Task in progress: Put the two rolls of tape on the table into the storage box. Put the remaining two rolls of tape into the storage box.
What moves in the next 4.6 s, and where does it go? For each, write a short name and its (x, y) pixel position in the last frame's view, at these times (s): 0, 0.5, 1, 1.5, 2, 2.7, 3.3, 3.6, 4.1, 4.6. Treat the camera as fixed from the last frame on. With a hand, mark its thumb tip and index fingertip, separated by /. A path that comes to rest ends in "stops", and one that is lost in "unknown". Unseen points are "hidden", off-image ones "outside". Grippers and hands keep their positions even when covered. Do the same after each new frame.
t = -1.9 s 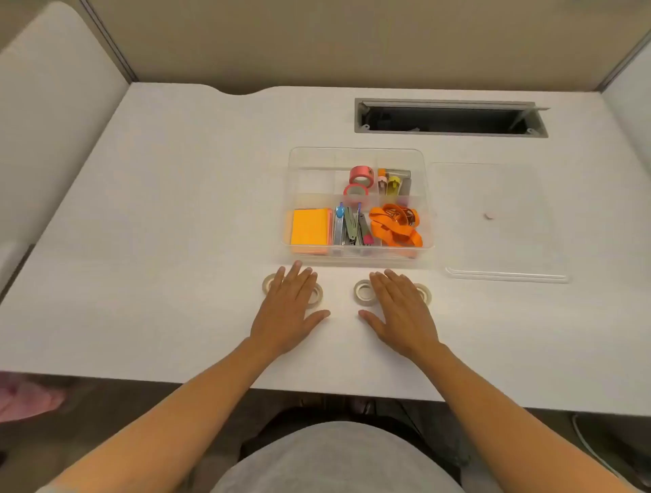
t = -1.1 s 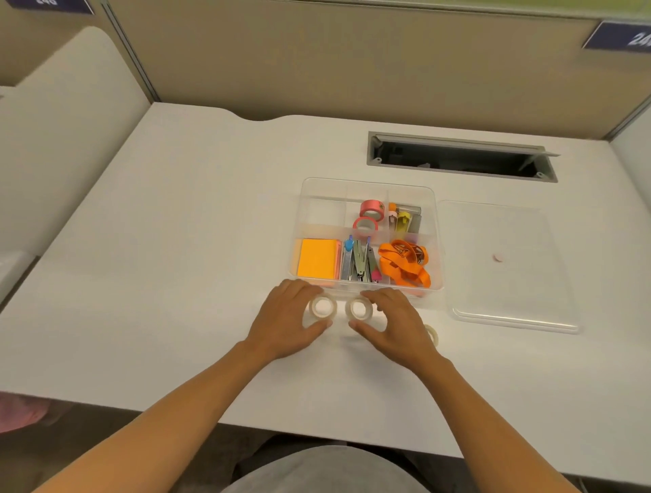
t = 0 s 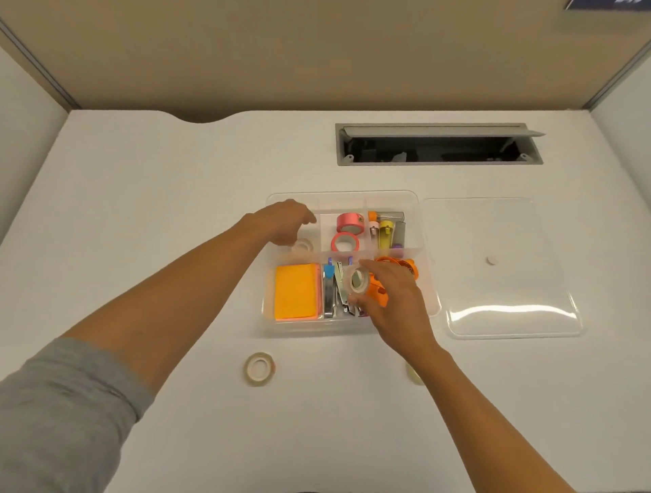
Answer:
small whitish tape roll: (358, 280) (307, 228) (291, 246) hidden hidden (296, 240) stops
beige tape roll: (259, 368) (259, 368) (259, 368) (259, 368) (259, 368) (259, 368) (259, 368) (275, 365) (305, 360) (313, 274)
yellowish tape roll: (415, 372) (415, 372) (415, 372) (415, 372) (415, 372) (415, 372) (415, 372) (415, 370) (369, 351) (326, 273)
left hand: (292, 237)/(311, 216) (271, 247)/(262, 232) (272, 250)/(262, 233) (272, 250)/(263, 232) (272, 250)/(263, 233) (273, 248)/(259, 232) (262, 352)/(243, 333) (280, 374)/(273, 350) (316, 363)/(308, 334) (322, 283)/(314, 252)
right hand: (352, 294)/(359, 263) (319, 241)/(298, 216) (304, 246)/(280, 245) (301, 248)/(284, 245) (301, 251)/(285, 247) (320, 233)/(303, 207) (425, 352)/(428, 335) (403, 374)/(412, 348) (363, 351)/(364, 330) (324, 266)/(318, 254)

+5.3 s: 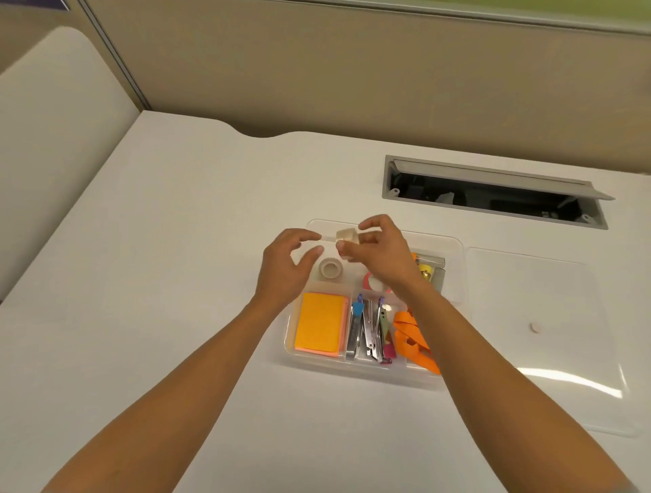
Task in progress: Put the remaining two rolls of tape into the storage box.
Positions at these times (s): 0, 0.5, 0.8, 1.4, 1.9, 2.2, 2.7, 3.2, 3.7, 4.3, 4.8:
yellowish tape roll: (350, 237) (334, 247) (337, 245) (331, 244) stops
left hand: (322, 246)/(319, 234) (307, 259)/(305, 252) stops
right hand: (338, 243)/(356, 230) (339, 256)/(337, 249) (344, 260)/(338, 244) (340, 251)/(342, 246) (340, 252)/(340, 246) (342, 253)/(342, 248) (343, 254)/(339, 251) (339, 254)/(340, 253) (340, 252)/(340, 244) (324, 268)/(338, 253) (332, 265)/(338, 252)

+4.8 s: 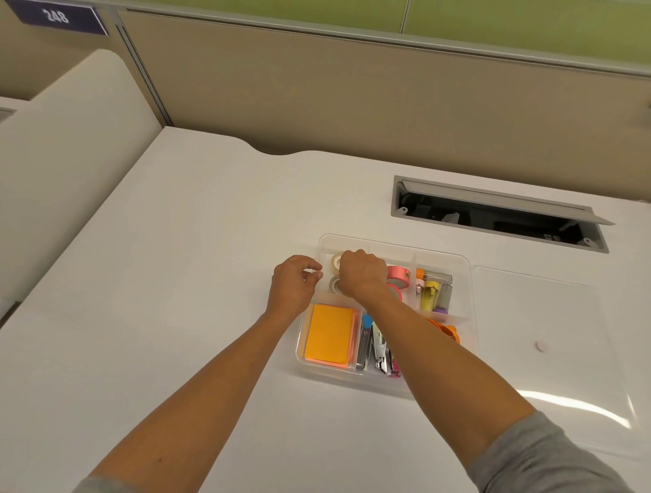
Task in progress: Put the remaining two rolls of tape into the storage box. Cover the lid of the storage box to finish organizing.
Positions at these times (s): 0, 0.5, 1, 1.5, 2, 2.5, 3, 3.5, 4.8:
clear plastic lid: (546, 350) (546, 350) (546, 350) (546, 350) (541, 352) (563, 336) (447, 245) (380, 297) (384, 301)
left hand: (319, 272)/(319, 266) (319, 272)/(318, 267) (323, 268)/(318, 264) (316, 307)/(305, 295) (308, 316)/(303, 304) (312, 309)/(300, 302) (286, 254)/(306, 264) (288, 302)/(295, 293) (313, 316)/(310, 285)
right hand: (343, 278)/(349, 265) (344, 281)/(351, 266) (480, 303)/(478, 305) (538, 433)/(540, 439) (534, 441)/(534, 440) (568, 413)/(597, 415) (580, 346)/(580, 327) (523, 332)/(534, 312) (458, 318)/(471, 296)

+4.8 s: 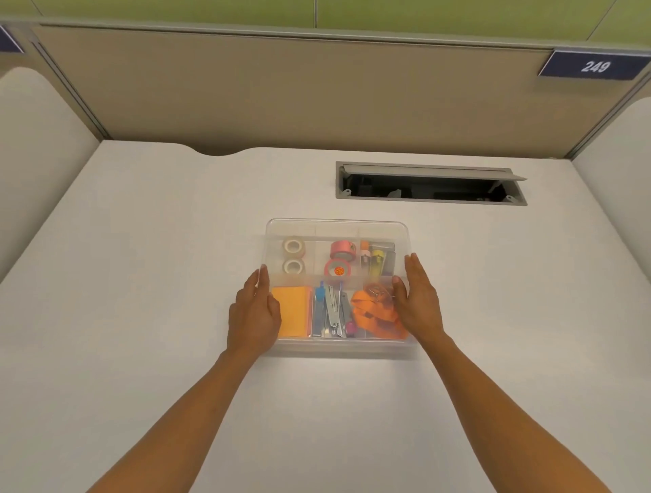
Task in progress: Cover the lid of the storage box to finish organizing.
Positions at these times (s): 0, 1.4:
left hand: (267, 295)/(261, 268) (290, 246)/(271, 225)
right hand: (398, 277)/(408, 256) (379, 246)/(399, 229)

